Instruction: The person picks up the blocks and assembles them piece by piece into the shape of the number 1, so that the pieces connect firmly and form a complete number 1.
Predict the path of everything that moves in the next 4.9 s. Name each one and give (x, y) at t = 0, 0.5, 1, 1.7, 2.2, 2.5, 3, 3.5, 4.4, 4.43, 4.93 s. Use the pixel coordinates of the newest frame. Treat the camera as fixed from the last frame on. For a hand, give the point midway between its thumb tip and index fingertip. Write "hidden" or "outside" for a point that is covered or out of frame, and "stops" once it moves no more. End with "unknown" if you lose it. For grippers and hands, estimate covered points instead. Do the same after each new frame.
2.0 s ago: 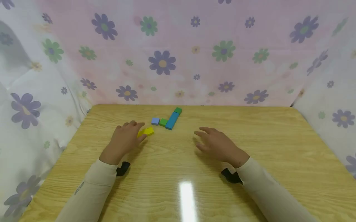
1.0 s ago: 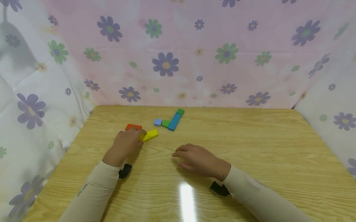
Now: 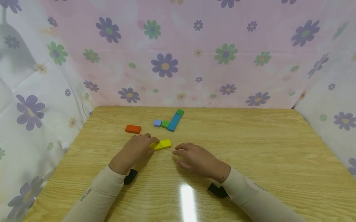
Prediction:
long yellow block: (160, 145) (167, 152) (174, 157) (177, 160) stops
left hand: (159, 148) (167, 155) (171, 158) (176, 162) stops
right hand: (178, 159) (180, 159) (183, 158) (186, 164) stops

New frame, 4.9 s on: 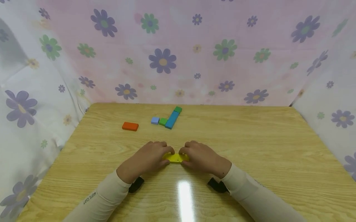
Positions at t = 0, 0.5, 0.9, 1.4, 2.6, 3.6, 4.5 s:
left hand: (175, 160) (175, 160) (174, 160) (175, 160) (144, 128) (136, 130) (137, 130)

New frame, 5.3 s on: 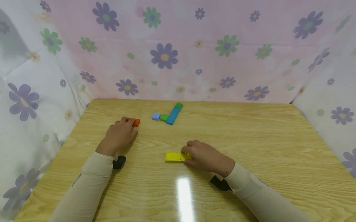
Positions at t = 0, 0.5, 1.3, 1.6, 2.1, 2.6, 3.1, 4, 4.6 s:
red rectangular block: (132, 122) (133, 122) (137, 123) (143, 126) (151, 129) (157, 131) (162, 133) (169, 138) (174, 141)
left hand: (137, 126) (138, 125) (141, 127) (147, 129) (155, 133) (160, 136) (164, 138) (170, 142) (175, 147)

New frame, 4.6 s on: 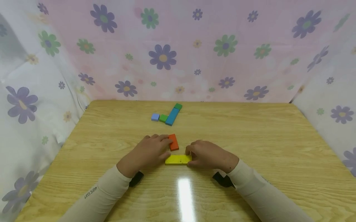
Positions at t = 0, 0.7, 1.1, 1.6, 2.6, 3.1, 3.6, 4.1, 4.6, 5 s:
left hand: (174, 148) (176, 150) (177, 152) (178, 154) (179, 153) (179, 153) (178, 152) (175, 147) (176, 132) (175, 128)

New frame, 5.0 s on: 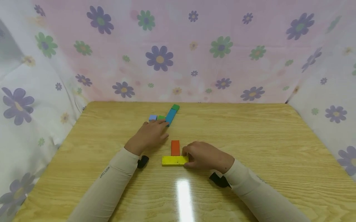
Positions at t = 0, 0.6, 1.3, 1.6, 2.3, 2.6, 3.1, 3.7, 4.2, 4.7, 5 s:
long blue block: (170, 117) (170, 118) (171, 121) (171, 122) (173, 125) (173, 126) (174, 127) stops
left hand: (172, 129) (172, 129) (172, 131) (173, 131) (179, 136) (180, 138) (180, 140) stops

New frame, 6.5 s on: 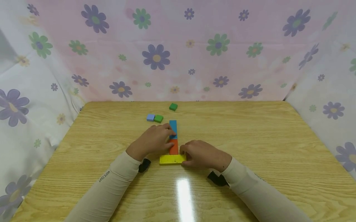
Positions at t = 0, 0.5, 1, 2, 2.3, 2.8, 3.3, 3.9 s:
left hand: (178, 141) (178, 141) (178, 137) (171, 138) (166, 149) (167, 161) stops
right hand: (185, 161) (185, 161) (186, 161) (186, 161) (186, 161) (185, 161) (186, 158) (186, 127)

